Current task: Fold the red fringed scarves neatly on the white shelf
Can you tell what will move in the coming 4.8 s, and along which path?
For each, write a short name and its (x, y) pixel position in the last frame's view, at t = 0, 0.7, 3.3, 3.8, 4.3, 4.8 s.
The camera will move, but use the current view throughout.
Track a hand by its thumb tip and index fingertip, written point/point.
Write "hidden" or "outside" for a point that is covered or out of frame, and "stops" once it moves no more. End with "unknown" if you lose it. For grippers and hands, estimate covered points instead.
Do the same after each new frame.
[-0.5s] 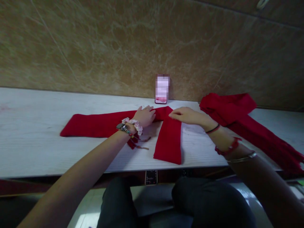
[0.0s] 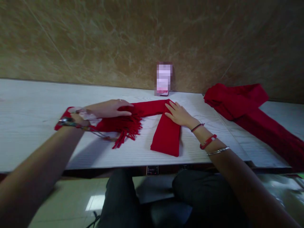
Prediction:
red fringed scarf: (145, 110) (149, 105) (151, 113) (152, 114) (154, 112) (164, 113)
left hand: (132, 115)/(132, 108) (143, 96)/(144, 94) (146, 106)/(152, 105) (146, 107)/(151, 105) (146, 105)/(147, 100) (153, 101)/(158, 99)
right hand: (165, 114)/(165, 104) (167, 123)/(163, 125) (166, 111)/(162, 110) (165, 115)/(161, 112) (176, 109)/(176, 103) (211, 103)/(216, 100)

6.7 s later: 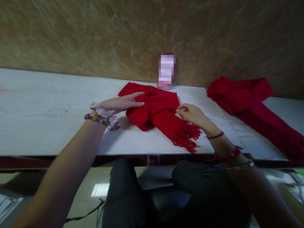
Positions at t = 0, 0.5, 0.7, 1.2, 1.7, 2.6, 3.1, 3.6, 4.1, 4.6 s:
red fringed scarf: (157, 108) (155, 109) (155, 109) (158, 104) (159, 108) (156, 109) (160, 107) (165, 106) stops
left hand: (145, 105)/(147, 94) (143, 107)/(138, 92) (149, 104)/(146, 85) (159, 120)/(167, 115) (153, 128)/(159, 125) (145, 117)/(145, 100) (150, 114)/(153, 107) (158, 117)/(161, 106) (153, 106)/(157, 101) (157, 113)/(161, 105)
right hand: (176, 111)/(175, 112) (172, 111)/(170, 99) (176, 111)/(169, 100) (180, 107)/(171, 99) (181, 106)/(173, 99) (155, 139)/(158, 121) (178, 119)/(170, 118) (182, 119)/(176, 116) (188, 119)/(178, 114) (186, 125)/(175, 121)

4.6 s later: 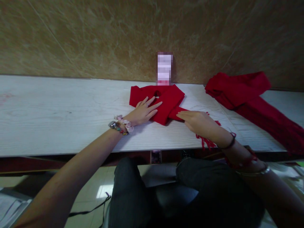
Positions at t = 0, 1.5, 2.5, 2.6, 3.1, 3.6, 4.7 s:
red fringed scarf: (164, 103) (165, 105) (166, 106) (166, 106) (163, 110) stops
left hand: (157, 111)/(161, 103) (159, 113)/(162, 108) (157, 132)/(166, 121) (158, 127)/(166, 117) (157, 112)/(160, 110) (158, 116)/(159, 111) (158, 116)/(161, 108)
right hand: (185, 120)/(174, 117) (182, 101)/(180, 95) (182, 94)/(182, 91) (180, 91)/(177, 88) (166, 103)/(161, 100) (160, 103)/(160, 102) (166, 102)/(161, 98)

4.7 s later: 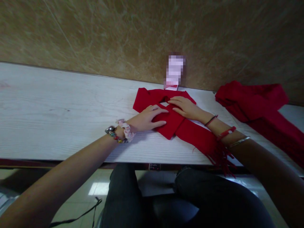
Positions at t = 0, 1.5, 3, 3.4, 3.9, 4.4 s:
red fringed scarf: (171, 116) (171, 114) (175, 108) (173, 106) (174, 109) (173, 110)
left hand: (165, 123)/(168, 114) (144, 108)/(142, 100) (170, 123)/(179, 125) (171, 126)/(174, 127) (166, 128)/(176, 120) (161, 126)/(169, 109)
right hand: (174, 107)/(168, 102) (193, 101)/(192, 99) (199, 114)/(192, 104) (197, 110)/(188, 103) (195, 111)/(186, 105) (172, 137)/(168, 124)

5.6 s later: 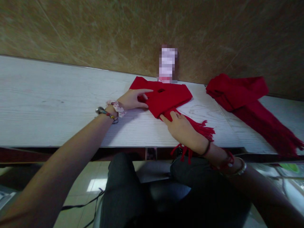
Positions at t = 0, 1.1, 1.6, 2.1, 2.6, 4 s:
red fringed scarf: (165, 101) (166, 102) (165, 101) (164, 101) (142, 99) (143, 97)
left hand: (150, 106)/(153, 90) (157, 109)/(162, 102) (157, 105)/(162, 102) (156, 107)/(160, 101) (134, 105)/(137, 101) (137, 105)/(144, 100)
right hand: (170, 122)/(161, 115) (173, 124)/(157, 119) (169, 130)/(162, 120) (177, 117)/(171, 110) (180, 118)/(170, 112) (196, 121)/(194, 126)

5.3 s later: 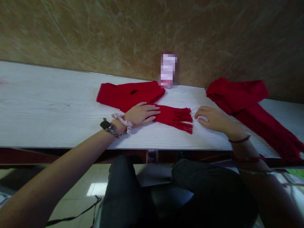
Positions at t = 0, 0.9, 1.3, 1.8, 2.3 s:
right hand: (199, 119)/(193, 121) (183, 119)/(177, 118) (196, 115)/(190, 116) (193, 120)/(191, 123) (178, 119)/(174, 121)

